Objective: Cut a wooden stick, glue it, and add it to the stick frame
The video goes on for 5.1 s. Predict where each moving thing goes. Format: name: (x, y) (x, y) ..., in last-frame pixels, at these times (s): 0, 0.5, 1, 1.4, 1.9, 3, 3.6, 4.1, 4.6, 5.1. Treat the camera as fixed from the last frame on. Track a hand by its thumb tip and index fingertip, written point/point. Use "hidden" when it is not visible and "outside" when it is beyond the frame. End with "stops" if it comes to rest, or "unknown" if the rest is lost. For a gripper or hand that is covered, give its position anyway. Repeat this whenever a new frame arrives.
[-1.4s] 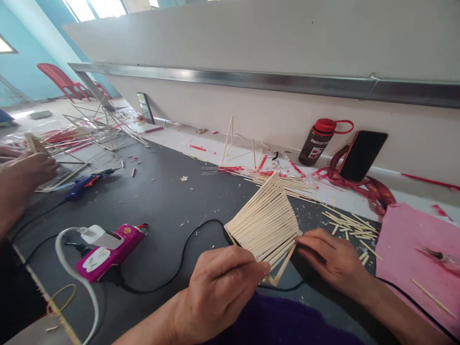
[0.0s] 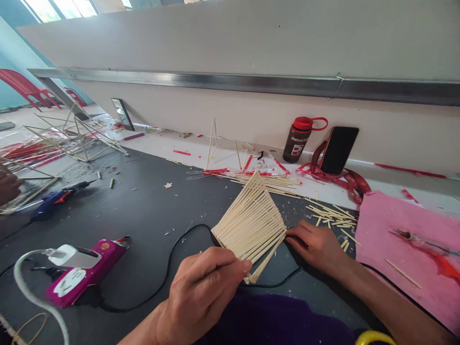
fan-shaped wooden stick frame: (251, 223) (251, 223) (253, 222) (253, 220) (254, 233) (271, 225) (284, 249) stops
single wooden stick: (267, 249) (268, 249) (271, 247) (276, 244) (324, 228) (299, 275) (323, 337) (323, 329) (314, 320) (282, 327)
purple velvet cloth: (280, 321) (280, 321) (280, 321) (280, 321) (280, 321) (280, 321) (280, 321) (280, 321) outside outside
black power cord: (187, 231) (187, 231) (187, 231) (187, 231) (187, 231) (187, 231) (187, 231) (227, 253) (261, 305) (241, 308)
left hand: (235, 270)/(250, 267) (241, 273)/(253, 268) (238, 269)/(258, 259) (239, 268)/(272, 257) (239, 291)/(236, 299) (256, 282)/(253, 283) (245, 287)/(250, 289) (214, 246)/(223, 238) (213, 281)/(217, 280) outside/(223, 332)
right hand: (290, 238)/(286, 235) (288, 241)/(284, 236) (292, 238)/(285, 232) (286, 249)/(272, 237) (320, 237)/(311, 233) (314, 273)/(304, 271) (335, 336)/(335, 339) (335, 322)/(336, 338) (329, 327)/(321, 328) outside/(280, 341)

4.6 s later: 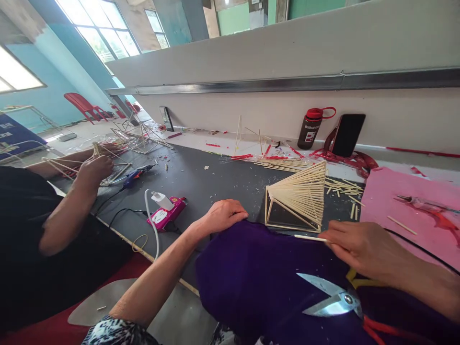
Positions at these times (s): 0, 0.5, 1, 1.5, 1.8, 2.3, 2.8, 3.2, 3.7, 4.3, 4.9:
single wooden stick: (318, 240) (296, 241) (322, 239) (344, 240) (355, 250) (362, 255) (364, 259) (378, 247) (390, 226) (380, 242) (407, 242)
purple velvet cloth: (284, 283) (283, 288) (279, 286) (289, 290) (295, 292) (311, 299) (312, 295) (310, 295) (319, 290) stops
black power cord: (280, 232) (266, 231) (280, 239) (284, 231) (292, 229) (338, 237) (376, 220) (335, 244) (347, 235) (347, 236) (381, 251)
left hand: (247, 215)/(249, 220) (251, 248)/(256, 242) (249, 254)/(258, 246) (249, 236)/(243, 242) (249, 229)/(245, 229) (303, 264)/(299, 237) (301, 255)/(302, 243) (300, 279)/(309, 261) (300, 273)/(313, 263) (300, 274)/(313, 261) (296, 270)/(311, 257)
right hand: (329, 241)/(324, 244) (293, 251)/(294, 250) (313, 245)/(310, 245) (352, 237)/(353, 243) (352, 239)/(350, 243) (352, 240)/(342, 244) (347, 246)/(344, 254) (352, 236)/(341, 240) (374, 217)/(360, 214) (374, 231)/(358, 226) (411, 240)/(400, 236)

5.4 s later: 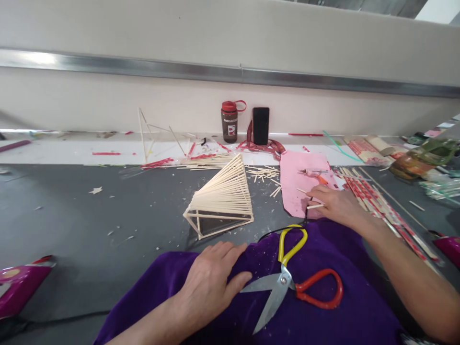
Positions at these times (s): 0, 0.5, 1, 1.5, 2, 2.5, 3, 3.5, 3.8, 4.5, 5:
single wooden stick: (316, 206) (277, 249) (284, 244) (284, 242) (283, 239) (282, 230) (291, 197) (239, 289) (195, 271) (218, 257) (226, 262)
purple velvet cloth: (259, 292) (256, 296) (250, 294) (238, 312) (259, 277) stops
black power cord: (303, 220) (317, 186) stops
left hand: (247, 273)/(248, 248) (247, 268)/(250, 264) (245, 273)/(251, 265) (251, 296)/(254, 265) (220, 271)/(226, 254) (147, 210)/(148, 210) (169, 223)/(166, 227) (251, 269)/(265, 260) (192, 277)/(208, 267) (208, 254)/(217, 249) (219, 255)/(228, 251)
right hand: (313, 203)/(307, 198) (272, 246)/(270, 244) (270, 242)/(281, 243) (273, 241)/(270, 231) (249, 228)/(240, 230) (252, 222)/(248, 225) (263, 194)/(256, 196) (242, 262)/(245, 257) (270, 205)/(270, 209) (265, 204)/(262, 207) (262, 216)/(256, 217)

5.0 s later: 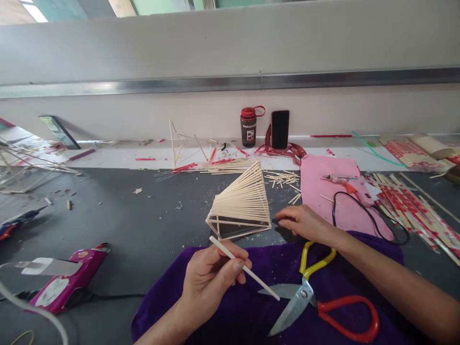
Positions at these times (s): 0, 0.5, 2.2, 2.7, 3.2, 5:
single wooden stick: (244, 268) (244, 267) (256, 279) (283, 284) (354, 258) (300, 211)
pink hot glue gun: (349, 185) (349, 185) (356, 185) (355, 173) (355, 141) (380, 152)
black power cord: (343, 193) (343, 193) (343, 193) (338, 191) (327, 188) (341, 179)
left hand: (238, 261)/(246, 259) (237, 263)/(246, 258) (254, 267)/(257, 268) (291, 272)/(293, 273) (384, 247)/(393, 253) (309, 190)/(306, 195)
right hand: (280, 223)/(273, 223) (273, 224)/(269, 223) (353, 190)/(363, 197) unknown

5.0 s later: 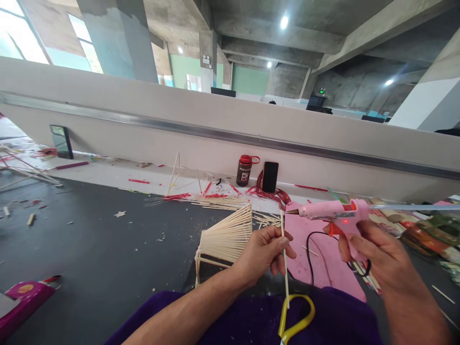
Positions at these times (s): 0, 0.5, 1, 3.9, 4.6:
single wooden stick: (285, 259) (284, 262) (286, 262) (240, 197) (242, 198)
pink hot glue gun: (338, 217) (337, 215) (335, 214) (352, 221) (341, 220)
left hand: (292, 239)/(290, 243) (292, 239)/(289, 242) (292, 240)/(291, 243) (234, 189)/(237, 186) (236, 189)/(238, 186)

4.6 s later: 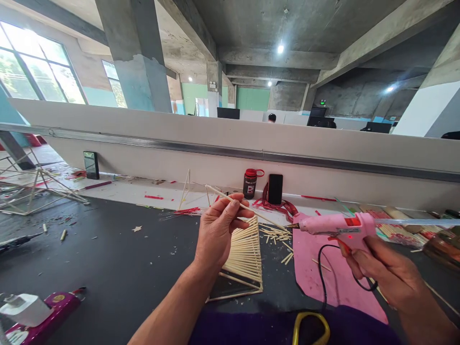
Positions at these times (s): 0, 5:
single wooden stick: (247, 209) (194, 207)
pink hot glue gun: (344, 229) (314, 289)
black power cord: (326, 245) (303, 244)
left hand: (241, 201)/(243, 198) (197, 206)/(201, 203)
right hand: (357, 252)/(347, 256) (322, 314)/(319, 316)

